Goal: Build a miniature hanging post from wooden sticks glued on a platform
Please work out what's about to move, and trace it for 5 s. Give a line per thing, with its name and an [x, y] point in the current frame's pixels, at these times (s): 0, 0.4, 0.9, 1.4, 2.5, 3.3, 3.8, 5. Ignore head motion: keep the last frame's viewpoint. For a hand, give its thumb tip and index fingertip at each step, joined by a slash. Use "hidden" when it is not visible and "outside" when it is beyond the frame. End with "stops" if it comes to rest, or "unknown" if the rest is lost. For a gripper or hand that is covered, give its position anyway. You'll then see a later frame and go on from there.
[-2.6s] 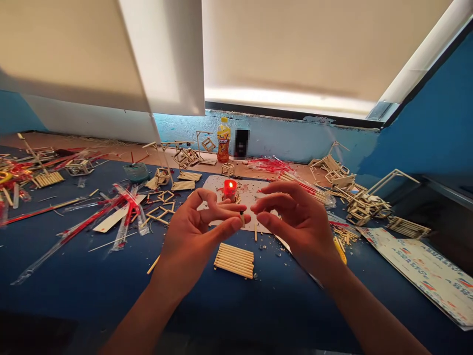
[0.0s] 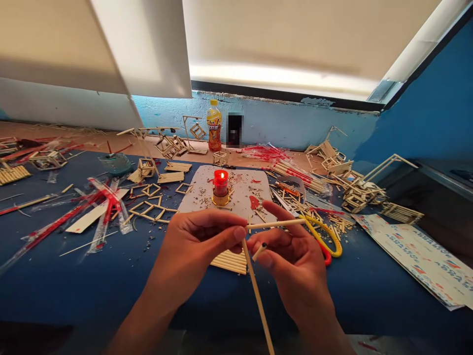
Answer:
short wooden stick brace: [259, 251] [255, 242] [252, 240] [251, 239] [250, 234] [256, 224] [257, 225] [258, 229]
L-shaped wooden stick post: [253, 278] [251, 274] [249, 267] [249, 267] [249, 256] [251, 220] [253, 219] [254, 224]
left hand: [250, 229]/[243, 224] [249, 229]/[246, 224] [248, 230]/[245, 225] [251, 230]/[248, 227] [250, 229]/[251, 225] [249, 237]/[250, 226] [242, 237]/[250, 223] [248, 233]/[251, 229]
right hand: [254, 251]/[270, 203] [250, 240]/[259, 202] [247, 238]/[254, 203] [247, 240]/[253, 205] [249, 231]/[258, 207] [272, 235]/[320, 203] [265, 240]/[298, 210] [266, 234]/[291, 207]

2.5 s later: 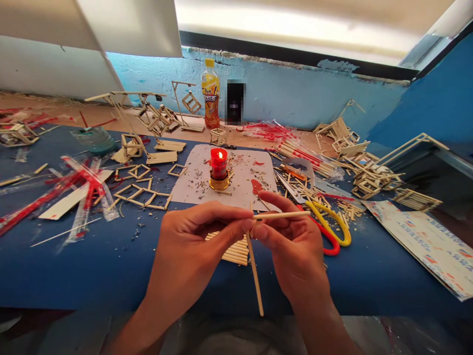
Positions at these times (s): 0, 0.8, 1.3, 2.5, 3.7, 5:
short wooden stick brace: [253, 228] [261, 214] [263, 217] [263, 220] stops
L-shaped wooden stick post: [252, 256] [254, 210] [258, 209] [257, 213] [255, 213] [253, 216]
left hand: [253, 221]/[255, 217] [251, 230]/[252, 216] [242, 229]/[253, 213] [250, 224]/[254, 220] [249, 223]/[253, 215] [247, 226]/[250, 221]
right hand: [251, 224]/[263, 193] [281, 228]/[357, 192] [270, 233]/[329, 203] [271, 226]/[310, 196] stops

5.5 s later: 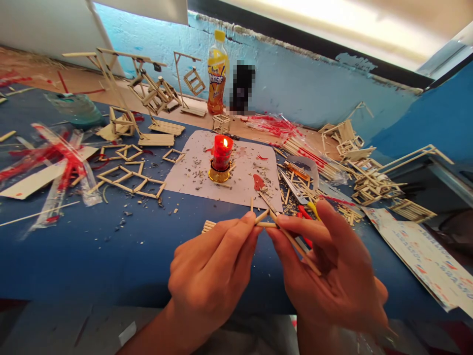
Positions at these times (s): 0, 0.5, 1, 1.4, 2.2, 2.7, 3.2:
short wooden stick brace: [267, 225] [266, 224] [292, 223] [298, 232] [278, 239] [269, 245] [285, 266]
L-shaped wooden stick post: [261, 217] [259, 218] [273, 225] [278, 234] [266, 237] [260, 234] [265, 291]
left hand: [251, 226]/[255, 221] [254, 225]/[257, 216] [252, 239]/[264, 238] [260, 249]/[270, 252] [260, 242]/[263, 233] [269, 255]/[279, 257] [276, 280]/[286, 251]
right hand: [276, 226]/[333, 204] [275, 229]/[332, 206] [298, 228]/[403, 199] [311, 244]/outside [300, 246]/[399, 214] [294, 251]/[355, 192] [301, 262]/[361, 210]

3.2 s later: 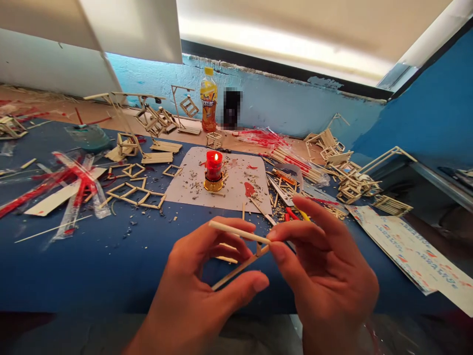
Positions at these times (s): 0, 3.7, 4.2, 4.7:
short wooden stick brace: [258, 248] [310, 296] [283, 286] [280, 256]
L-shaped wooden stick post: [242, 266] [326, 337] [327, 318] [286, 234]
left hand: [255, 263]/[257, 235] [276, 266]/[304, 267] [274, 274]/[293, 280] [271, 254]/[281, 255]
right hand: [273, 245]/[300, 200] [283, 267]/[256, 228] [302, 243]/[280, 221] [299, 289]/[334, 271]

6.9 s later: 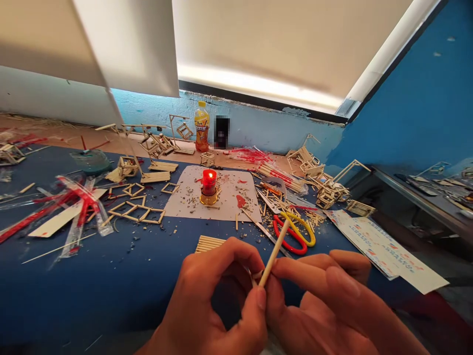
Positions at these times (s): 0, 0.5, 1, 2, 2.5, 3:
short wooden stick brace: hidden [230, 251] [235, 255] [245, 262] hidden hidden
L-shaped wooden stick post: [273, 256] [236, 294] [208, 284] [234, 290] [233, 298] [234, 327]
left hand: [261, 284]/[267, 287] [233, 231]/[238, 236] [236, 229]/[232, 231] [248, 248]/[248, 247] [245, 258]/[240, 261] [267, 291]/[253, 273]
right hand: [270, 282]/[249, 284] [306, 214]/[296, 195] [294, 214]/[281, 210] [259, 258]/[286, 227] [271, 291]/[267, 269] [273, 311]/[281, 303]

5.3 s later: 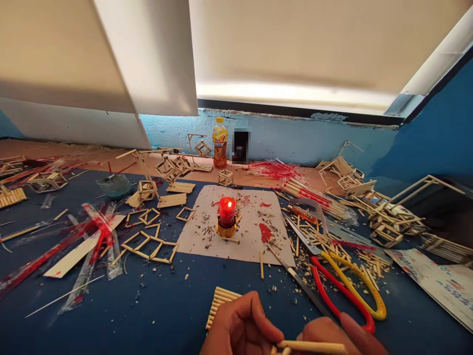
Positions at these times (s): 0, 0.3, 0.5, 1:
L-shaped wooden stick post: hidden [263, 321] outside outside

